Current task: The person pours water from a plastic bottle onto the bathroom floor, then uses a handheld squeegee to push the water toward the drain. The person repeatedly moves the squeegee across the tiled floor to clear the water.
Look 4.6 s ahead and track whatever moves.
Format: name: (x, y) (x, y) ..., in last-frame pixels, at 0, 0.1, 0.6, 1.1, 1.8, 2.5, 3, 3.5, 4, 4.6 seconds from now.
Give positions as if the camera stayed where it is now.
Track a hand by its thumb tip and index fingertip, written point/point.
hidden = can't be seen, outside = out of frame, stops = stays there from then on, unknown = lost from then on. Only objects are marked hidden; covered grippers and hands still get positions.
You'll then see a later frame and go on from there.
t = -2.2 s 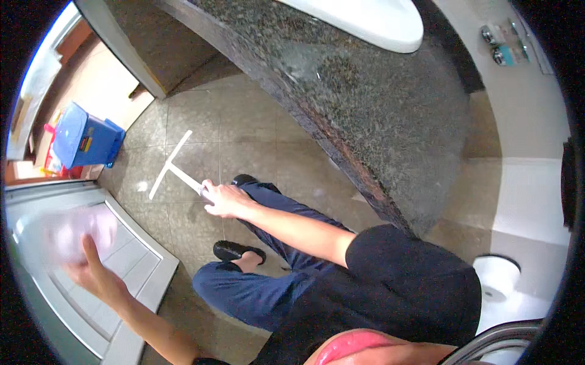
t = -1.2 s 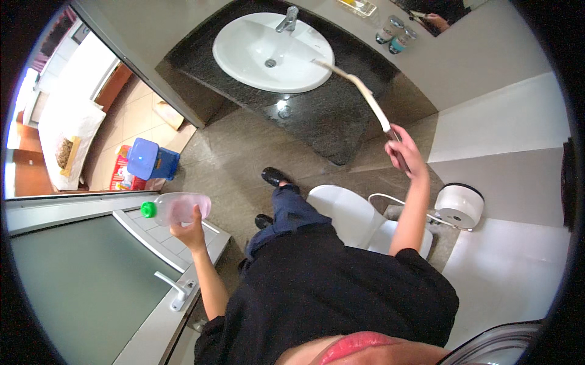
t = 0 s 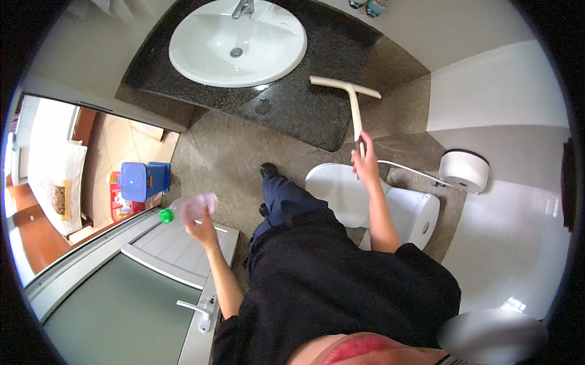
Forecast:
cream handheld squeegee: (354, 102) (360, 83) (347, 67) (343, 157) (342, 110) (230, 91) (192, 78) (278, 116) (334, 86) (299, 123)
clear plastic bottle with green cap: (191, 208) (176, 203) (152, 191) (171, 180) (147, 188) (148, 201) (155, 214) (164, 199) (139, 185) (176, 189)
left hand: (203, 206)/(185, 204) (190, 199)/(173, 197) (162, 191)/(148, 189) (179, 184)/(168, 177) (154, 189)/(143, 185) (154, 200)/(146, 197) (159, 212)/(154, 210) (169, 199)/(162, 194) (148, 186)/(140, 181) (182, 192)/(175, 183)
right hand: (354, 152)/(361, 133) (357, 131)/(364, 113) (336, 107)/(346, 93) (333, 211)/(344, 195) (322, 153)/(336, 141) (239, 151)/(246, 131) (214, 122)/(212, 101) (290, 172)/(295, 154) (319, 127)/(333, 116) (287, 177)/(302, 160)

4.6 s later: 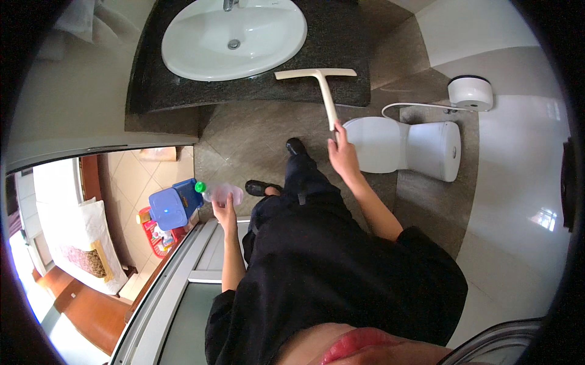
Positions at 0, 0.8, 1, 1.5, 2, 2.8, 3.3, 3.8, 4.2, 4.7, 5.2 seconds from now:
cream handheld squeegee: (324, 89) (348, 87) (358, 49) (358, 113) (358, 48) (357, 40) (359, 96) (249, 41) (178, 118) (205, 138) (231, 127)
clear plastic bottle with green cap: (221, 193) (231, 200) (229, 194) (254, 164) (271, 112) (284, 121) (264, 142) (216, 203) (199, 230) (165, 256) (156, 260)
left hand: (229, 193)/(217, 189) (237, 203)/(227, 198) (238, 196)/(227, 190) (265, 166)/(252, 160) (289, 120)/(271, 110) (298, 135)/(282, 126) (278, 153)/(261, 146) (225, 203)/(206, 208) (199, 226)/(194, 233) (167, 249)/(167, 258) (158, 256)/(159, 265)
right hand: (331, 141)/(339, 121) (356, 138)/(362, 119) (363, 86)/(369, 72) (363, 164)/(372, 145) (362, 85)/(369, 69) (363, 75)/(368, 61) (374, 145)/(379, 125) (315, 79)/(304, 55) (240, 113)/(225, 95) (224, 132)/(219, 125) (246, 127)/(245, 119)

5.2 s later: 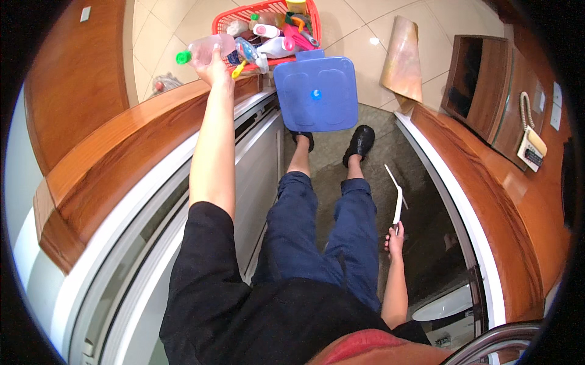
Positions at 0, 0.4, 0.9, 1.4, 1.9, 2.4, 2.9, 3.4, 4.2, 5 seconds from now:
cream handheld squeegee: (399, 198) (398, 187) (386, 177) (398, 174) (397, 211) (394, 225) (326, 304) (386, 333) (390, 323) (376, 317)
clear plastic bottle with green cap: (208, 49) (220, 38) (255, 13) (303, 18) (303, 18) (303, 18) (303, 18) hidden hidden hidden
bidet sprayer with white hose: outside outside outside outside outside outside outside outside outside (344, 355)
left hand: (218, 46)/(200, 46) (228, 36)/(213, 34) (264, 19)/(251, 11) (245, 33)/(233, 20) (289, 160)/(304, 145) (364, 159)/(382, 159) (329, 171)/(335, 161) (377, 332)/(385, 319) (367, 322)/(371, 316) (343, 322)/(347, 319)
right hand: (391, 229)/(399, 221) (386, 218)/(395, 211) (375, 214)/(385, 206) (381, 212)/(392, 204) (384, 228)/(386, 223) (374, 238)/(379, 232) (308, 304)/(311, 300) (362, 326)/(368, 326) (332, 324)/(330, 328) (342, 339)/(345, 340)

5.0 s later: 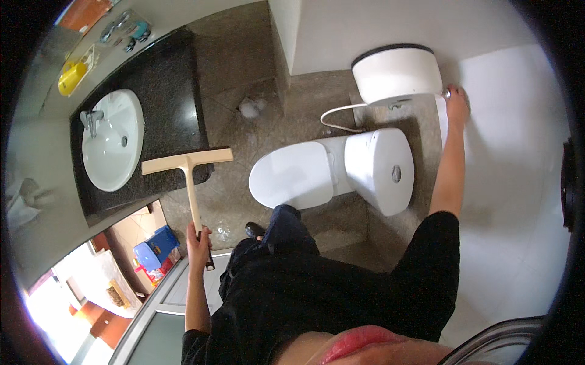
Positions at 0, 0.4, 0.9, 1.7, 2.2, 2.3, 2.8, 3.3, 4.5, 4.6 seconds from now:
cream handheld squeegee: (190, 181) (201, 185) (188, 207) (210, 223) (220, 222) (217, 226) (210, 249) (202, 250) (210, 249) (210, 252)
bidet sprayer with white hose: (448, 95) (368, 170) (247, 191) (311, 160) (329, 147) (332, 143) (334, 125) (324, 115) (319, 110) (318, 111)
left hand: (207, 228)/(203, 225) (222, 234)/(216, 223) (212, 238)/(210, 228) (241, 247)/(238, 238) (251, 250)/(245, 239) (248, 254)/(242, 244) (245, 270)/(237, 262) (239, 272)/(232, 264) (244, 266)/(238, 260) (245, 267)/(239, 261)
right hand: (448, 98)/(449, 89) (374, 169)/(375, 149) (243, 184)/(251, 180) (296, 147)/(307, 149) (324, 126)/(328, 134) (327, 123)/(330, 131) (327, 106)/(328, 115) (314, 95)/(317, 104) (314, 91)/(315, 100) (312, 91)/(313, 100)

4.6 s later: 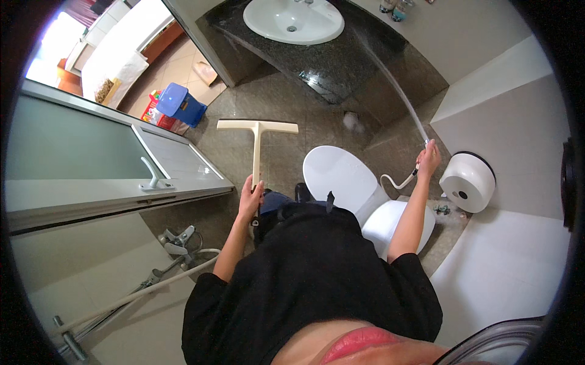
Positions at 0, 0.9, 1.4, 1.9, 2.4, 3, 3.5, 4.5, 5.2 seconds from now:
cream handheld squeegee: (257, 142) (265, 147) (272, 139) (275, 136) (264, 131) (268, 134) (273, 132) (283, 133) (277, 137)
bidet sprayer with white hose: (426, 151) (435, 145) (435, 144) (434, 129) (439, 117) (447, 104) (449, 107) (447, 116) (439, 115)
right hand: (434, 140)/(425, 146) (443, 135)/(434, 141) (443, 135)/(434, 138) (442, 121)/(433, 125) (447, 107)/(437, 111) (456, 95)/(448, 106) (459, 98)/(451, 109) (457, 108)/(449, 117) (449, 106)/(440, 116)

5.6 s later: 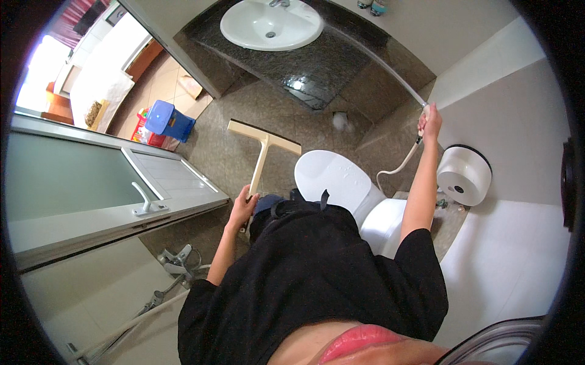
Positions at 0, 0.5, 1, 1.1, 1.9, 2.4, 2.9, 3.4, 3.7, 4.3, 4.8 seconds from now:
cream handheld squeegee: (262, 152) (264, 151) (265, 158) (264, 157) (252, 159) (267, 155) (269, 156) (271, 168) (278, 183) (272, 175) (272, 182)
bidet sprayer with white hose: (426, 114) (399, 139) (366, 146) (357, 147) (410, 111) (417, 116) (409, 117) (396, 122) (407, 119) (407, 175) (452, 217)
left hand: (258, 195)/(254, 187) (258, 192)/(255, 185) (259, 197)/(257, 190) (259, 197)/(257, 189) (254, 199)/(251, 191) (264, 194)/(262, 187) (264, 195)/(263, 188) (266, 205)/(265, 201) (273, 215)/(273, 211) (263, 205)/(263, 202) (251, 204)/(252, 200)
right hand: (434, 103)/(426, 113) (402, 127)/(395, 137) (366, 137)/(364, 145) (358, 138)/(356, 146) (416, 100)/(407, 106) (425, 105)/(414, 109) (416, 107)/(406, 112) (400, 113)/(396, 122) (410, 110)/(406, 119) (399, 179)/(404, 172) (452, 219)/(455, 213)

